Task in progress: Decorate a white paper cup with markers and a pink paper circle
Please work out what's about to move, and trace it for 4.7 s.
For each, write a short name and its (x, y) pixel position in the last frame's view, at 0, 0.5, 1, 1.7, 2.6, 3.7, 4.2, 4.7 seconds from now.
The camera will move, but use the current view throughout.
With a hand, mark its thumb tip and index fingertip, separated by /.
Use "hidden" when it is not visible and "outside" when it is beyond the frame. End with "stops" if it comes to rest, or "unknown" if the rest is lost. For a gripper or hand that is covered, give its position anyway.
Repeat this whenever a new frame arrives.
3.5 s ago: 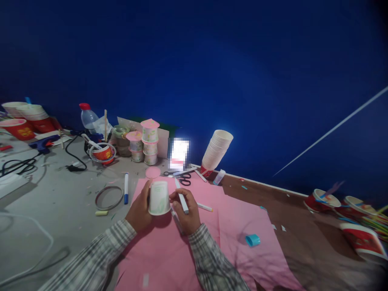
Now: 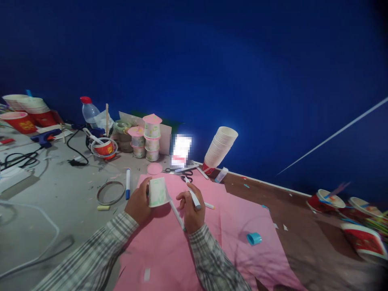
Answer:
white paper cup with green drawings: (158, 192) (157, 191) (161, 191) (168, 192) stops
white marker with dark end: (193, 196) (178, 197) (189, 194) (192, 194) (170, 212) (178, 220) (196, 199) (210, 184)
white marker with green end: (176, 214) (173, 206) (181, 199) (186, 197) (152, 198) (178, 233) (201, 206) (219, 183)
green marker cap: hidden (170, 201) (177, 193) (182, 191) (138, 186) (158, 226) hidden hidden
right hand: (188, 193)/(187, 185) (169, 207)/(170, 194) (181, 203)/(180, 187) (183, 199)/(182, 192) (160, 212)/(158, 206) (161, 229)/(159, 237) unknown

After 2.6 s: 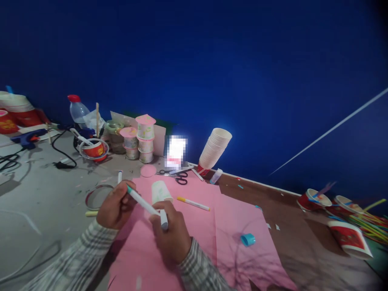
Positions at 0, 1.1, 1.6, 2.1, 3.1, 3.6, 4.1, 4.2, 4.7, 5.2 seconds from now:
white paper cup with green drawings: (161, 192) (161, 192) (161, 192) (161, 192) (154, 203) (154, 203) (149, 195) stops
white marker with dark end: (163, 217) (171, 226) (190, 203) (204, 187) (172, 189) (173, 189) (186, 197) (183, 198) (178, 203) (177, 203)
white marker with green end: (144, 203) (171, 240) (194, 210) (213, 186) (171, 204) (171, 202) (184, 199) (182, 203) (174, 209) (172, 210)
green marker cap: (129, 190) (150, 232) hidden hidden hidden hidden hidden hidden hidden hidden
left hand: (128, 184)/(135, 190) (147, 227)/(150, 241) (146, 233)/(146, 248) (146, 195)/(147, 198) (155, 216)/(157, 187) (158, 214)/(151, 189) (160, 206)/(145, 184) stops
right hand: (152, 217)/(151, 210) (153, 237)/(150, 244) unknown

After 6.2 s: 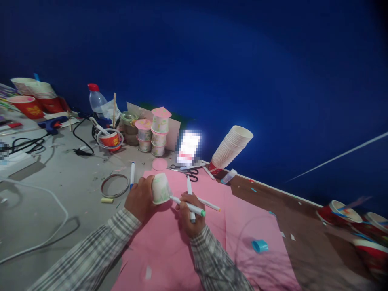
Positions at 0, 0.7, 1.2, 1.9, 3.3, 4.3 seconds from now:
right hand: (183, 202)/(178, 206) (186, 202)/(180, 204) (186, 200)/(180, 206) (184, 202)/(179, 207) (189, 199)/(184, 201) (191, 200)/(186, 199)

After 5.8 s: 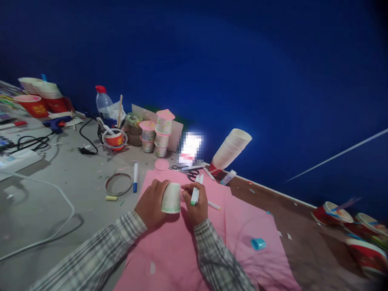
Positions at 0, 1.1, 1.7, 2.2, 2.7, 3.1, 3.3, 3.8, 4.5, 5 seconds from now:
white paper cup with green drawings: (172, 198) (174, 203) (173, 203) (173, 202) (171, 207) (169, 201) stops
white marker with dark end: (199, 186) hidden (207, 183) (197, 186) (188, 189) (193, 186) (198, 185) (193, 187) (192, 191) (188, 192)
white marker with green end: (195, 192) hidden (202, 195) (189, 194) (188, 191) (188, 189) (191, 190) (186, 191) (185, 194) (184, 187)
left hand: (177, 211)/(172, 182) (178, 218)/(176, 183) (179, 219)/(173, 186) (176, 210)/(173, 186) (175, 217)/(171, 183) (173, 212)/(168, 182) stops

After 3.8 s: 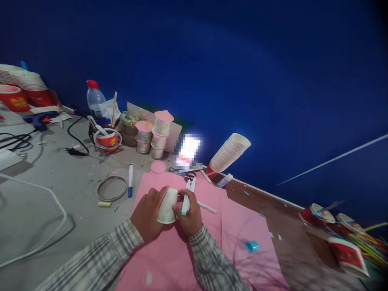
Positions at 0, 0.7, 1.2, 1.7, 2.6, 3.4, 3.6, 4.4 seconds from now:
white marker with dark end: (192, 192) (190, 195) (185, 196) (198, 200) (187, 218) (191, 213) stops
right hand: (175, 204)/(180, 191) (180, 204)/(178, 193) (181, 205)/(176, 199) (211, 200)/(196, 193) (181, 211)/(174, 204) (190, 209)/(183, 206) (190, 208)/(183, 206) (194, 207)/(184, 209)

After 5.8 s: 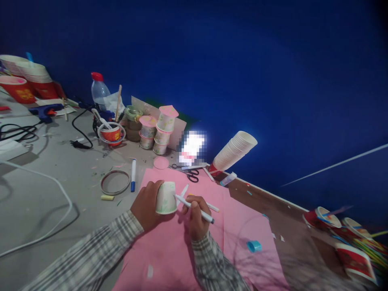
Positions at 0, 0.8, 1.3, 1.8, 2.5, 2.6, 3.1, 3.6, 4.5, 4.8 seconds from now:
white marker with dark end: (195, 209) (193, 209) (189, 213) (194, 212) (195, 211) (194, 208) (190, 214) (193, 209) (188, 211) (187, 211)
right hand: (193, 201)/(186, 201) (192, 202)/(185, 202) (186, 207)/(180, 206) (192, 205)/(185, 208) (193, 203)/(187, 206) (193, 202)/(186, 203) (189, 205)/(183, 209) (191, 202)/(185, 206) (184, 205)/(180, 204) (183, 206)/(179, 205)

